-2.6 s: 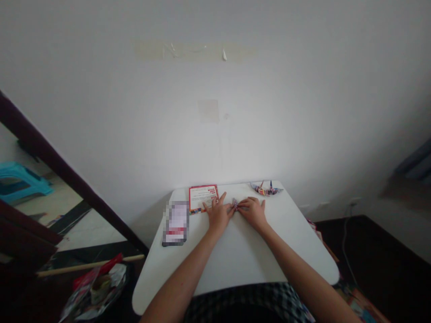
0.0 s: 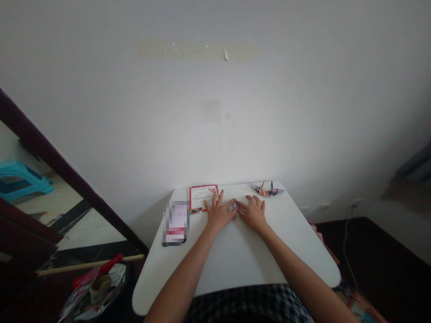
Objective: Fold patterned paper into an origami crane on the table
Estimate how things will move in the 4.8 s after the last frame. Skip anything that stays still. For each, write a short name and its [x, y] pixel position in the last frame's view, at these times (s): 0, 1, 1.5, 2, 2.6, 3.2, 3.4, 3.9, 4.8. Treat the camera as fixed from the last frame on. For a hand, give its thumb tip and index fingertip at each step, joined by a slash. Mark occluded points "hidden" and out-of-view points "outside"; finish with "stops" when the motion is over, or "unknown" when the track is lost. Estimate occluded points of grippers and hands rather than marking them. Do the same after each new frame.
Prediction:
left hand: [236, 210]/[235, 199] [235, 211]/[235, 205] [233, 209]/[233, 205] [235, 211]/[234, 207] [235, 209]/[234, 205] [234, 210]/[235, 209] [235, 211]/[235, 211] [234, 212]/[234, 213] [235, 210]/[236, 206]

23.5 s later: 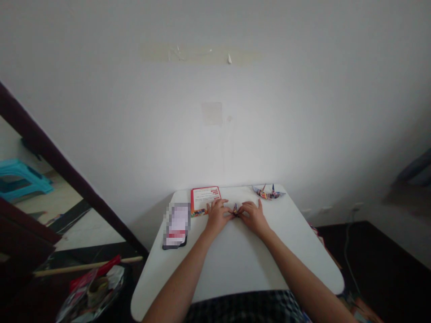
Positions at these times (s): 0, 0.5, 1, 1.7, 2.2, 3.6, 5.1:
right hand: [241, 214]/[238, 214] [240, 214]/[238, 217] [241, 213]/[238, 216] [240, 215]/[238, 217] [242, 216]/[235, 217] [240, 216]/[239, 214] [241, 213]/[239, 205]

